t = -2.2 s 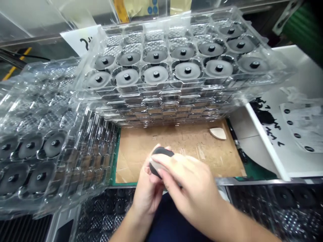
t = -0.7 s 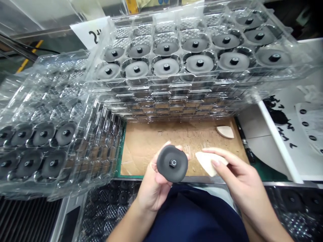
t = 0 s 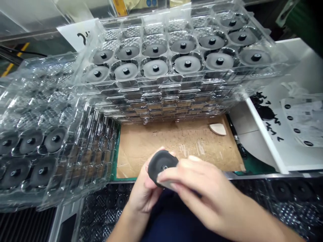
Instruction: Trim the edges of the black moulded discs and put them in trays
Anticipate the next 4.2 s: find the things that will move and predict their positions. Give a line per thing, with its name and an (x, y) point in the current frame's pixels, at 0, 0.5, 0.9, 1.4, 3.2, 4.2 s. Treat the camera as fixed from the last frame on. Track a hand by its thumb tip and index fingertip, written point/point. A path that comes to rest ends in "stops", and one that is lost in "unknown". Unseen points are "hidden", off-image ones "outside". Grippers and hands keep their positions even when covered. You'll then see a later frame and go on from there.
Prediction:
black moulded disc: (163, 167) (161, 171) (169, 171) (169, 174) hidden (169, 170)
cream wedge-shaped pad: (168, 184) (182, 143) (198, 143) (163, 160) hidden (170, 156)
left hand: (163, 175)/(165, 150) (144, 179)/(162, 152) (155, 178)/(173, 152) (163, 181)/(175, 156) unknown
right hand: (174, 180)/(160, 178) (184, 144)/(175, 141) (196, 148)/(191, 137) (178, 158)/(161, 161) (168, 170)/(154, 176) (184, 169)/(175, 156)

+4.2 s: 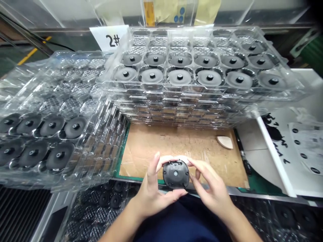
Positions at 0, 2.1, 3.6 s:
black moulded disc: (176, 174) (228, 44) (228, 44)
black moulded disc: hidden outside (176, 164)
left hand: (180, 190)/(157, 153) outside (180, 182)/(170, 146)
right hand: (193, 174)/(186, 160) (200, 158)/(191, 156) (181, 167)/(184, 182)

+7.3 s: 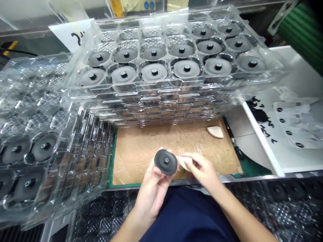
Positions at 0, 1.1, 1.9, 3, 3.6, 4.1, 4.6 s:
black moulded disc: (166, 162) (174, 172) (167, 166) (165, 162) (169, 174) (164, 173) (166, 176)
cream wedge-shaped pad: (185, 162) (172, 155) (183, 177) (187, 154) (184, 178) (195, 190) (174, 197)
left hand: (158, 165)/(162, 149) (179, 173)/(179, 156) (161, 171)/(162, 148) (158, 169)/(163, 149) (166, 187)/(169, 154) (161, 187)/(161, 155) (173, 183)/(172, 157)
right hand: (184, 160)/(179, 158) (181, 168)/(168, 164) (185, 169)/(175, 169) (190, 159)/(183, 150) (188, 173)/(175, 166) (197, 186)/(188, 179) (172, 190)/(157, 184)

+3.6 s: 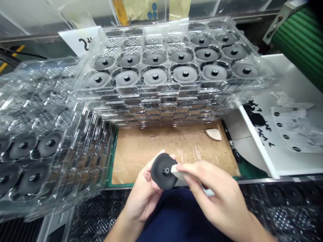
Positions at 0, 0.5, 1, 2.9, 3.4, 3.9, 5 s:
cream wedge-shaped pad: (179, 174) (190, 188) (169, 191) (192, 154) (157, 183) (152, 191) (175, 184)
left hand: (162, 181)/(166, 152) (158, 182)/(159, 153) (169, 179)/(169, 156) (155, 170)/(165, 153) unknown
right hand: (183, 170)/(171, 163) (192, 184)/(185, 177) (167, 184)/(153, 178) (191, 156)/(184, 152) (174, 182)/(158, 188) (169, 178)/(153, 181) (174, 176)/(163, 177)

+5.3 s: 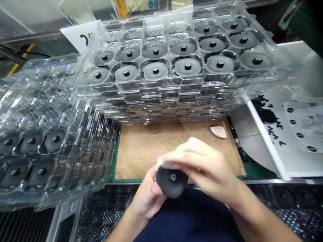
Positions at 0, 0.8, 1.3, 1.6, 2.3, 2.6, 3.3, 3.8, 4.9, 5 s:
black moulded disc: (172, 179) (170, 178) (169, 181) (162, 173) (167, 161) (163, 165) (166, 174) (165, 167) (168, 166) (168, 171)
cream wedge-shaped pad: (167, 163) (169, 180) (207, 174) (183, 170) (191, 156) (169, 175) (187, 153) (191, 160) (169, 186) (177, 194)
left hand: (164, 186)/(175, 160) (174, 187)/(177, 166) (158, 196)/(172, 160) (159, 176)/(167, 157) (160, 158)/(166, 148) (166, 167)/(169, 155) (155, 179)/(168, 155) (151, 167)/(167, 154) (176, 174)/(172, 152) (176, 173)/(171, 151)
right hand: (177, 165)/(161, 167) (184, 191)/(166, 192) (207, 173)/(199, 166) (188, 175)/(172, 173) (189, 157)/(182, 151) (163, 170)/(153, 173) (186, 148)/(180, 146) (188, 162)/(185, 154) (177, 184)/(162, 172) (175, 184)/(161, 177)

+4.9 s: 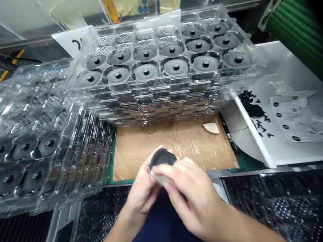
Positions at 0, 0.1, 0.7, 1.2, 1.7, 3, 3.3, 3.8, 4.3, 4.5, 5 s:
black moulded disc: (162, 161) (162, 166) (176, 185) (171, 196) outside (159, 182) (154, 159) (156, 152) (167, 158) (165, 157) (168, 160)
cream wedge-shaped pad: (161, 178) (169, 185) (189, 169) (201, 160) outside (194, 169) (153, 174) (165, 143) (156, 140) (179, 152) (171, 147)
left hand: (169, 168)/(165, 148) (169, 167)/(165, 147) (185, 177)/(186, 162) (171, 207)/(174, 170) unknown
right hand: (169, 176)/(155, 166) (167, 176)/(154, 170) (180, 177)/(161, 184) (198, 159)/(190, 150) outside/(222, 221) (192, 169)/(184, 159) (152, 168)/(140, 166) (172, 146)/(160, 144) (172, 138)/(159, 143) (182, 151)/(175, 149) (175, 148)/(160, 155)

